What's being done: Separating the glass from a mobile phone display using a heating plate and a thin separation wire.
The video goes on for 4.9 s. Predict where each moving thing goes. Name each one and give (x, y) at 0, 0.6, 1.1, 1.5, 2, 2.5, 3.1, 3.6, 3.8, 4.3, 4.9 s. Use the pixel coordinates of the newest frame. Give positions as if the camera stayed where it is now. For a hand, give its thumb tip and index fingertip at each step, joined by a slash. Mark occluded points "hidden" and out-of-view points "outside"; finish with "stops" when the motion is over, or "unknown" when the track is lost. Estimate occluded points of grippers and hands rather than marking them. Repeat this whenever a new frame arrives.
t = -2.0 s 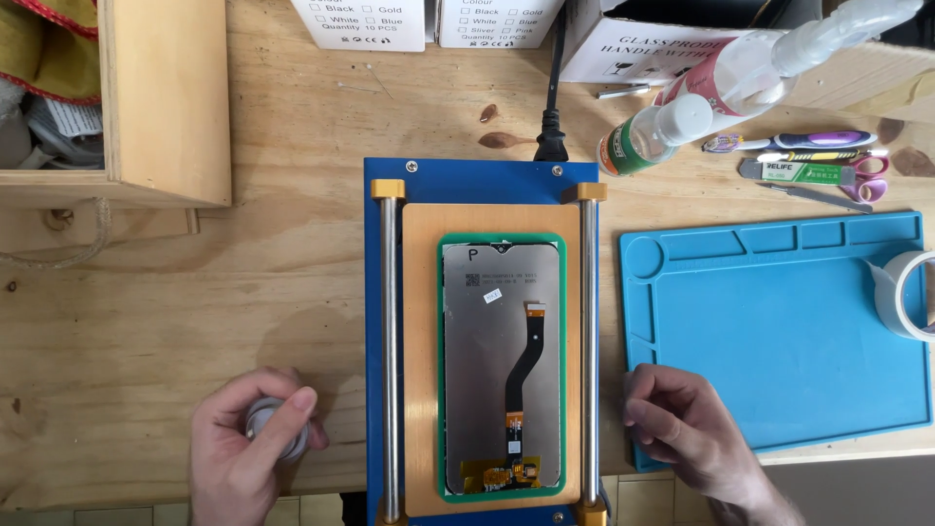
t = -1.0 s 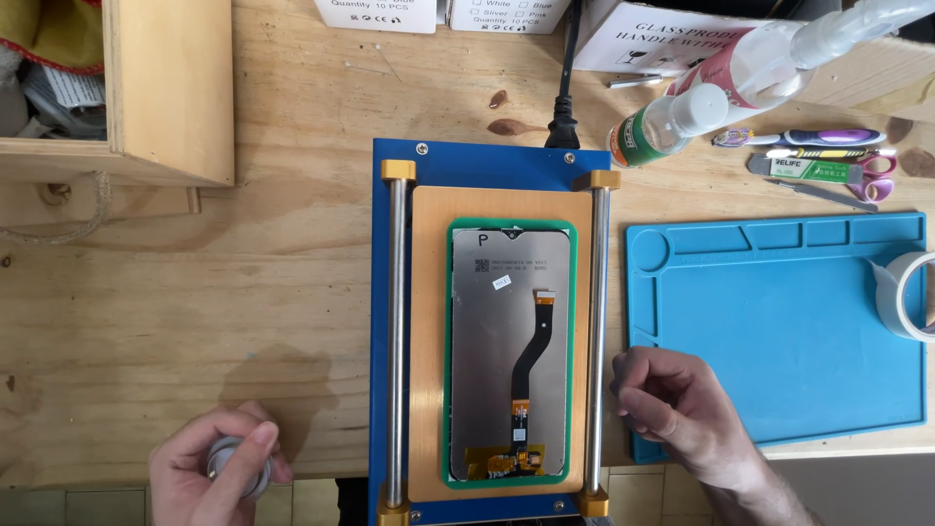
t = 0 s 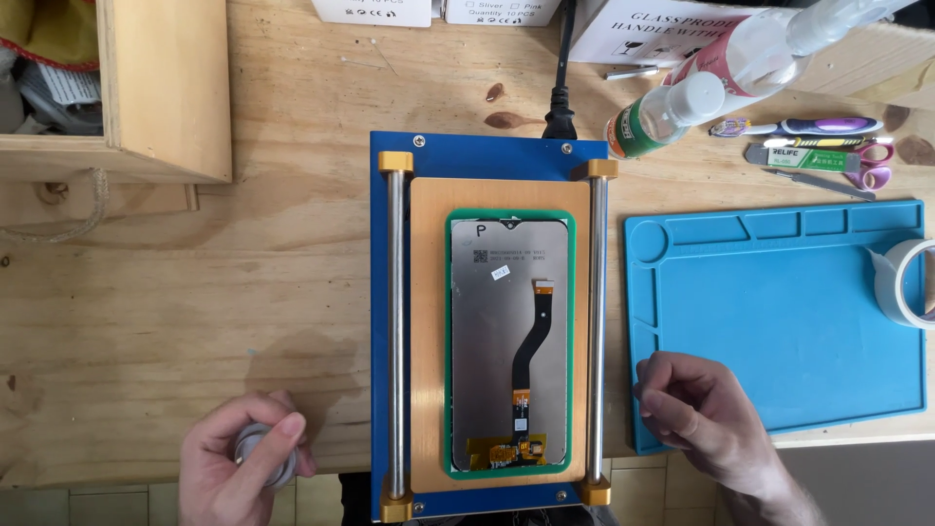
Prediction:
small clear spool of separation wire: (262, 451) (255, 456) (281, 457) (233, 499) (151, 525) (268, 446) (243, 474) outside outside (243, 480) (268, 492)
left hand: (298, 419)/(299, 447) (290, 424)/(288, 450) (328, 424)/(315, 458) (273, 458)/(271, 494) (176, 495)/(185, 514) (323, 419)/(312, 446) (296, 444)/(284, 475) (155, 506)/(176, 519) (140, 521)/outside (299, 452)/(290, 470) (324, 466)/(311, 495)
right hand: (646, 397)/(656, 416) (636, 415)/(645, 434) (660, 412)/(669, 436) (635, 404)/(643, 423) (631, 402)/(638, 420) (651, 418)/(659, 436) (645, 425)/(655, 445) (626, 403)/(631, 422) (623, 400)/(628, 422) (648, 428)/(656, 446) (672, 419)/(681, 445)

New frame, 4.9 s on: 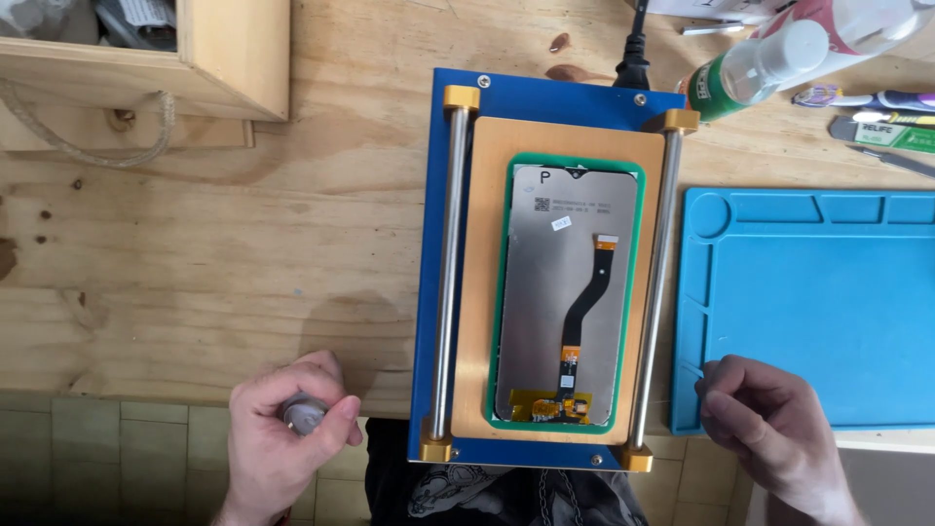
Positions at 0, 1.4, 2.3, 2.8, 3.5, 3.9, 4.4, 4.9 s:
small clear spool of separation wire: (305, 416) (272, 397) (272, 394) (253, 394) (245, 382) (234, 382) (205, 392) (174, 484)
left hand: (359, 399)/(345, 425) (306, 370)/(303, 386) (324, 365)/(315, 383) (302, 356)/(294, 382) (293, 341)/(280, 363) (280, 337)/(270, 360) (235, 342)/(229, 367) (147, 455)/(178, 473)
right hand: (714, 395)/(720, 423) (559, 525)/outside (547, 482)/(523, 477) (542, 490)/(518, 492) (541, 496)/(520, 501) (548, 493)/(524, 490) (545, 512)/(526, 512) outside

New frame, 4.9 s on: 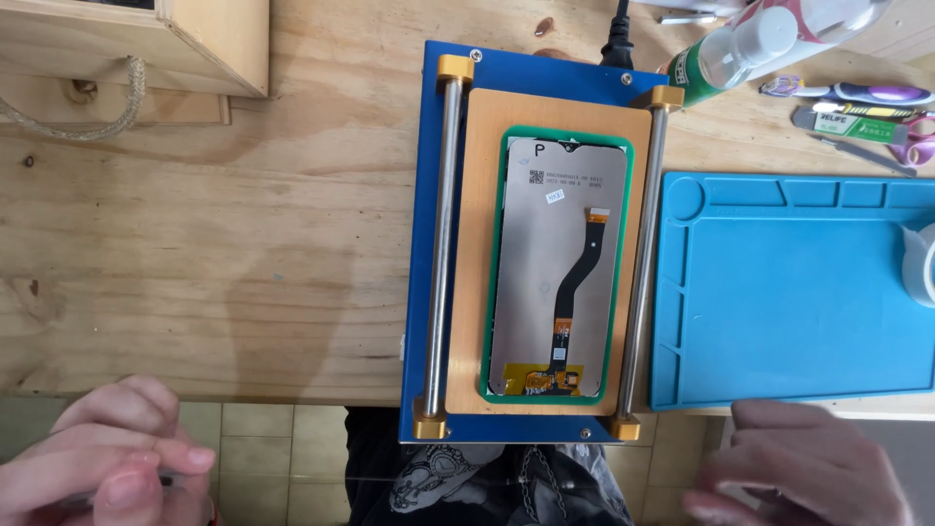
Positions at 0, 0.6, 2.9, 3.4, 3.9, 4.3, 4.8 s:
small clear spool of separation wire: (158, 482) (138, 473) hidden hidden hidden hidden hidden
phone display panel with flex cable: (557, 266) (558, 266) hidden outside (919, 317) (838, 361) (836, 329)
left hand: (128, 452)/(161, 471) (191, 428)/(232, 443) (264, 491)/(266, 486) (364, 416)/(331, 477) (380, 353)/(302, 355) (378, 356)/(307, 353) (498, 331)/(414, 346)
right hand: (668, 504)/(695, 499) (612, 247)/(624, 219) unknown

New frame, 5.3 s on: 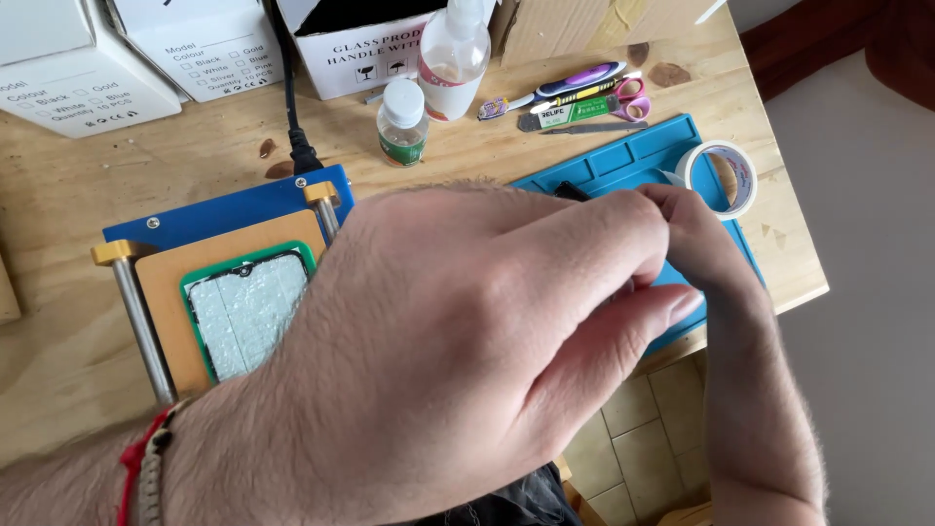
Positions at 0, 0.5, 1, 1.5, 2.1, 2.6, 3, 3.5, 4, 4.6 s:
small clear spool of separation wire: hidden hidden hidden hidden hidden (517, 332) (79, 427) hidden hidden outside
phone display panel with flex cable: (573, 194) (571, 201) (590, 224) (597, 233) (538, 289) stops
left hand: (519, 349)/(474, 387) (669, 297)/(593, 300) (635, 331)/(584, 318) (671, 343)/(622, 316) (686, 344)/(630, 332) (604, 326)/(534, 328) (197, 366)/(166, 393) outside outside outside
right hand: (636, 228)/(621, 225) (587, 201)/(619, 229) (629, 239)/(623, 272) (625, 244)/(650, 271) (666, 192)/(635, 231) (721, 194)/(698, 236) (650, 216)/(668, 259) unknown

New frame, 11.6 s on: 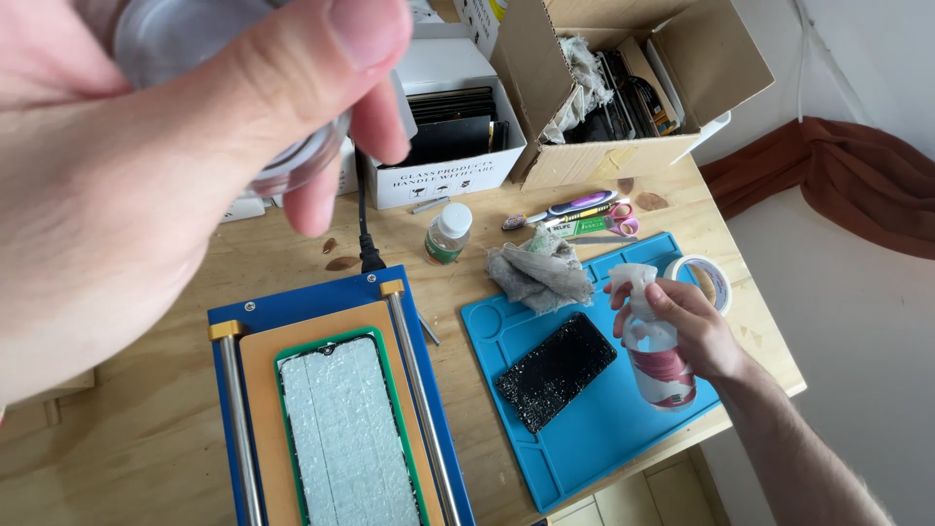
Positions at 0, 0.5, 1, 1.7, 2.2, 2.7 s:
small clear spool of separation wire: hidden hidden (112, 340) (104, 373) (96, 372) (94, 371)
clear spray bottle with pink label: (656, 351) (653, 361) (651, 365) (638, 375) stops
right hand: (649, 288)/(614, 307) (638, 298)/(611, 319) (653, 287)/(623, 317) (649, 325)/(617, 330) (625, 321)/(599, 331) (617, 313)/(592, 321)

